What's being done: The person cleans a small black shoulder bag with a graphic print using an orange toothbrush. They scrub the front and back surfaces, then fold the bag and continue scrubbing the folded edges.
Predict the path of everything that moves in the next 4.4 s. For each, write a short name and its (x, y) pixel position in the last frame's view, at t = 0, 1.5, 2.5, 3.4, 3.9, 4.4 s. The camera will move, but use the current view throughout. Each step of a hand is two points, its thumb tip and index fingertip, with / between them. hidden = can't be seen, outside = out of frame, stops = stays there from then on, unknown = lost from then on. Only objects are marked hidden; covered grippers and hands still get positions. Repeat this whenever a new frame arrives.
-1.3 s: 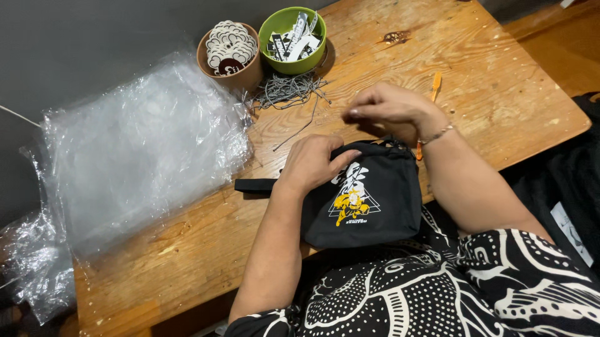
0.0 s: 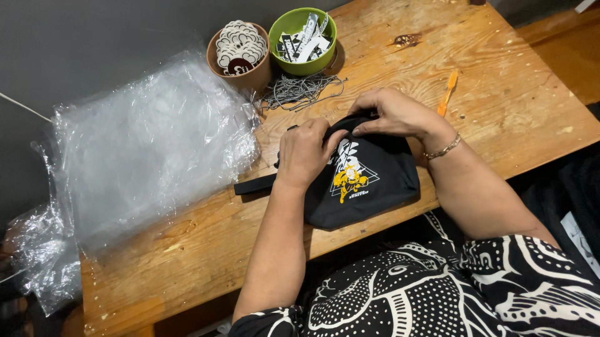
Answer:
black bag with graphic print: (354, 172) (361, 161) (362, 173) (360, 176) (359, 179) (355, 181)
left hand: (345, 133)/(324, 136) (315, 107)/(305, 123) (346, 130)/(331, 123) (341, 125)/(327, 122) (340, 140)/(340, 125) (340, 140)/(315, 142)
right hand: (354, 137)/(349, 120) (357, 124)/(354, 121) (352, 125)/(347, 130) (353, 128)/(350, 137) (350, 153)/(352, 135) (373, 150)/(376, 138)

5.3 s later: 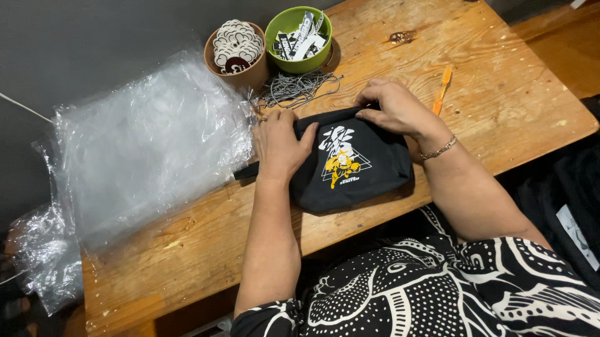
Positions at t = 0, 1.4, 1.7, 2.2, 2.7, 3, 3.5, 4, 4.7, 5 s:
black bag with graphic print: (345, 159) (348, 178) (347, 177) (348, 177) (352, 172) (354, 171) (351, 173) (352, 171) stops
left hand: (317, 127)/(296, 121) (351, 144)/(339, 136) (350, 141)/(336, 128) (343, 153)/(325, 150) (342, 143)/(317, 138) (342, 141)/(318, 135) (338, 139)/(317, 137) (336, 135)/(316, 132) (338, 133)/(318, 124) (333, 137)/(308, 139)
right hand: (359, 114)/(357, 107) (346, 125)/(342, 127) (362, 145)/(347, 128) (357, 140)/(345, 126) (354, 132)/(362, 129) (353, 130)/(360, 117) (357, 133)/(358, 131) (354, 131)/(360, 119) (355, 141)/(354, 130) (354, 130)/(355, 118)

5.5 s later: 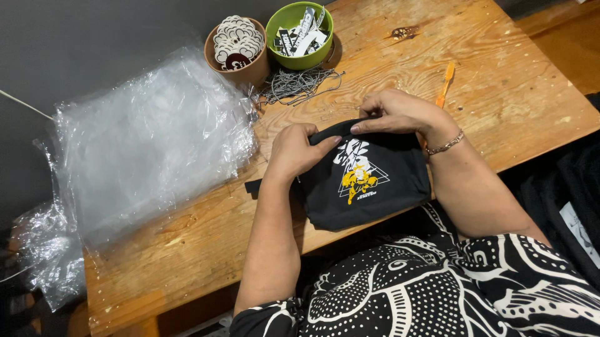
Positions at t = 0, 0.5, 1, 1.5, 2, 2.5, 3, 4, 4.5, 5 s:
black bag with graphic print: (358, 174) (357, 156) (360, 160) (348, 139) (345, 158) (342, 169) (344, 167) (348, 144) (343, 144) (341, 144)
left hand: (335, 140)/(316, 150) (318, 120)/(317, 126) (319, 122)/(318, 124) (298, 116)/(303, 113) (332, 125)/(310, 118) (327, 111)/(326, 106) (329, 109)/(326, 121) (330, 117)/(324, 107) (372, 136)/(338, 119) (355, 146)/(347, 119)
right hand: (354, 133)/(365, 128) (372, 113)/(375, 119) (373, 107)/(387, 122) (369, 84)/(371, 72) (349, 94)/(342, 85) (338, 114)/(333, 98) (341, 108)/(336, 90) (329, 152)/(341, 107) (345, 157)/(345, 113) (357, 147)/(356, 125)

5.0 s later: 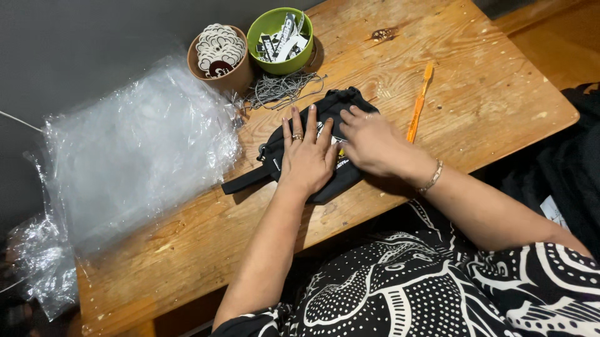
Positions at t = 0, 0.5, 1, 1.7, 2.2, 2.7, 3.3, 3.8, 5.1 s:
orange toothbrush: (419, 106) (419, 106) (419, 106) (419, 106) (410, 144) (367, 73) (334, 118) (347, 140) (340, 131)
left hand: (338, 146)/(330, 120) (335, 149)/(315, 117) (351, 160)/(310, 115) (340, 157)/(308, 111) (349, 154)/(310, 110) (340, 137)/(306, 116) (343, 152)/(283, 103) stops
right hand: (341, 147)/(340, 125) (314, 150)/(320, 108) (329, 127)/(328, 92) (327, 148)/(318, 108) (398, 85)/(420, 83) (374, 89)/(368, 74) (342, 121)/(340, 110) (355, 141)/(359, 134) (347, 130)/(354, 129)

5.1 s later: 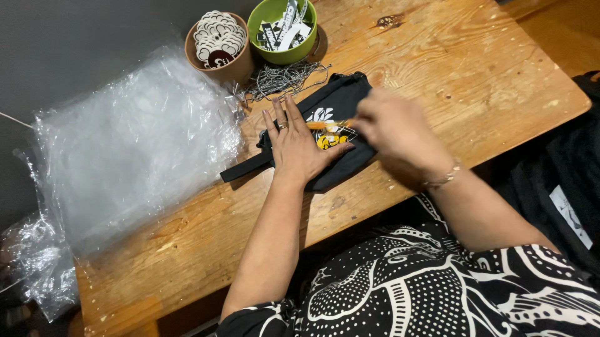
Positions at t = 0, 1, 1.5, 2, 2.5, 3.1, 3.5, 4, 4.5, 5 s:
orange toothbrush: (347, 124) (372, 142) (374, 97) (386, 77) (366, 87) (374, 94) (363, 141) (372, 155) (358, 164) (385, 155)
left hand: (352, 147)/(287, 96) (325, 125)/(302, 97) (333, 127)/(290, 101) (326, 139)/(333, 116) (344, 141)/(348, 116) (351, 140)/(318, 98) (322, 125)/(324, 96) (328, 124)/(335, 107) stops
right hand: (353, 123)/(359, 122) (381, 137)/(391, 131) (387, 96)/(391, 97) (392, 74)/(395, 78) (382, 83)/(386, 79) (391, 101)/(397, 100) (375, 137)/(374, 134) (384, 152)/(384, 148) (375, 172)/(369, 166) (402, 149)/(401, 146)

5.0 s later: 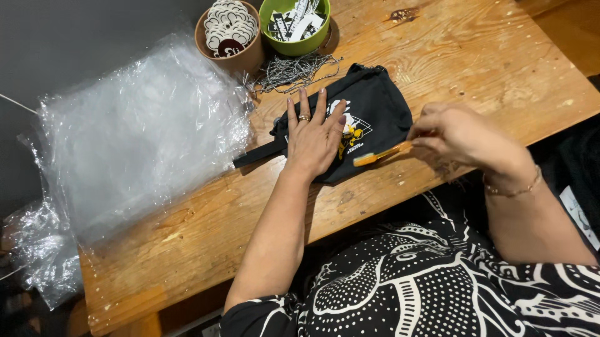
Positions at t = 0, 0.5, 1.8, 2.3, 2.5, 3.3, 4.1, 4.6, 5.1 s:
black bag with graphic print: (343, 124) (344, 123) (344, 123) (343, 123) (342, 123) (341, 121) (342, 121) (342, 123) (369, 128)
orange toothbrush: (397, 150) (410, 85) (405, 80) (411, 82) (389, 125) (393, 104) (396, 81) (386, 77) (408, 65)
left hand: (343, 121)/(345, 100) (345, 121)/(334, 96) (346, 119)/(315, 85) (345, 119)/(310, 84) (346, 121)/(314, 85) (349, 121)/(319, 87) (343, 118)/(310, 80) (314, 116)/(285, 105) (326, 130)/(313, 131)
right hand: (414, 144)/(413, 141) (430, 82)/(429, 84) (421, 81)/(421, 85) (430, 86)/(430, 90) (395, 121)/(398, 126) (407, 110)/(405, 104) (411, 81)/(409, 86) (382, 98)/(384, 86) (404, 83)/(410, 77)

